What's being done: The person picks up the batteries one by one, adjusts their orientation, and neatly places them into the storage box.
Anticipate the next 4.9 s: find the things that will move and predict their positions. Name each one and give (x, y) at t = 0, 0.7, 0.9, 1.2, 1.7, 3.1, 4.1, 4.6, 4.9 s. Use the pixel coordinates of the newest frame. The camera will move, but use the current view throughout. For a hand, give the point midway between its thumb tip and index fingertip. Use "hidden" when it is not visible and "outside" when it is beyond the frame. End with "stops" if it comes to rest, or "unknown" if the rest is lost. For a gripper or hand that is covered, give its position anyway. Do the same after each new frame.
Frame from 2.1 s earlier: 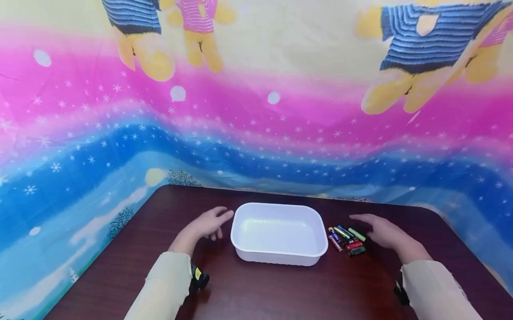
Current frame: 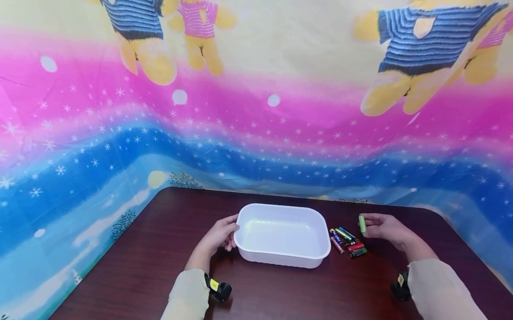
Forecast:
light green battery: (362, 224) (359, 216) (358, 215) (355, 215) (345, 211) (321, 203) (307, 196) (299, 194) (296, 192)
right hand: (365, 225) (362, 216) (362, 216) (358, 215) (348, 212) (322, 203) (309, 197) (301, 195) (298, 193)

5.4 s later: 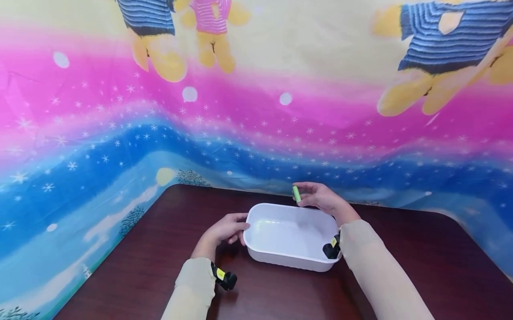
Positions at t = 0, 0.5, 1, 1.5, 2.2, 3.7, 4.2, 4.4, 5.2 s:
light green battery: (297, 194) (289, 200) (282, 206) (277, 208) (264, 221) (261, 226) (265, 228) stops
right hand: (298, 194) (291, 200) (284, 208) (280, 211) (268, 224) (264, 228) (265, 226) (267, 220) (299, 201)

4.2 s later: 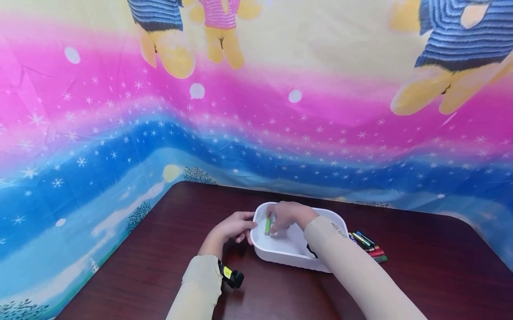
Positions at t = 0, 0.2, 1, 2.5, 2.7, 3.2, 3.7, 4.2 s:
right hand: (271, 226) (273, 220) (306, 202) (359, 206) (362, 210) (372, 229) (375, 238) (372, 239)

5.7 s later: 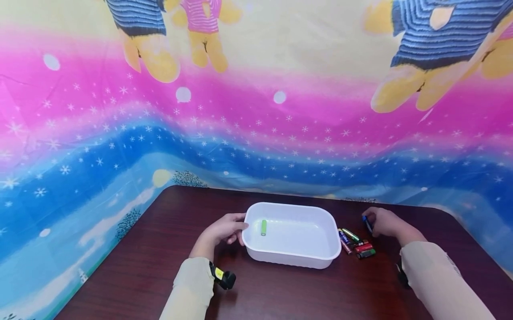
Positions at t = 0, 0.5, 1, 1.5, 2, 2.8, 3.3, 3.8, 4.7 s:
black and blue battery: (368, 224) (361, 216) (356, 211) (349, 206) (343, 200) (325, 195) (314, 196) (309, 194) (296, 190)
right hand: (373, 227) (365, 218) (360, 213) (353, 207) (346, 200) (328, 196) (318, 196) (312, 194) (298, 191)

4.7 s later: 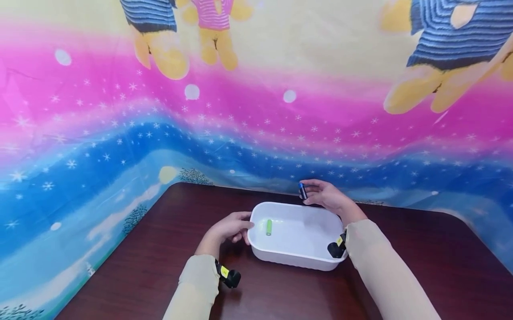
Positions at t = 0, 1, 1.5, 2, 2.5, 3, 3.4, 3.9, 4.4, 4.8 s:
black and blue battery: (303, 191) (287, 209) (282, 223) (273, 226) stops
right hand: (305, 192) (290, 212) (285, 226) (275, 230) (271, 229) (270, 229) (273, 217) (306, 204) (343, 211) (366, 228)

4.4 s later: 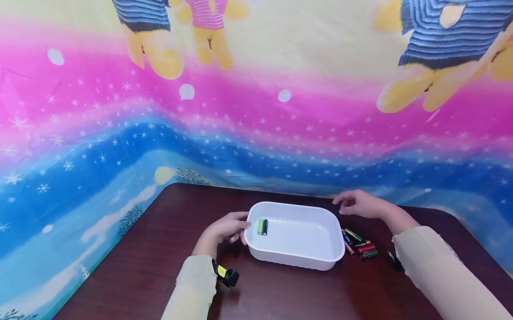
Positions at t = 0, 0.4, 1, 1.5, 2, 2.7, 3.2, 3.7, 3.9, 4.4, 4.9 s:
dark green and silver battery: (370, 254) (370, 254) (370, 254) (376, 248) (382, 242) (365, 214) (354, 207) (342, 201) (338, 198) (325, 193) (314, 188)
right hand: (339, 209) (361, 226) (374, 252) (377, 256) (387, 248) (367, 215) (356, 206) (344, 201) (341, 198) (329, 194) (317, 189)

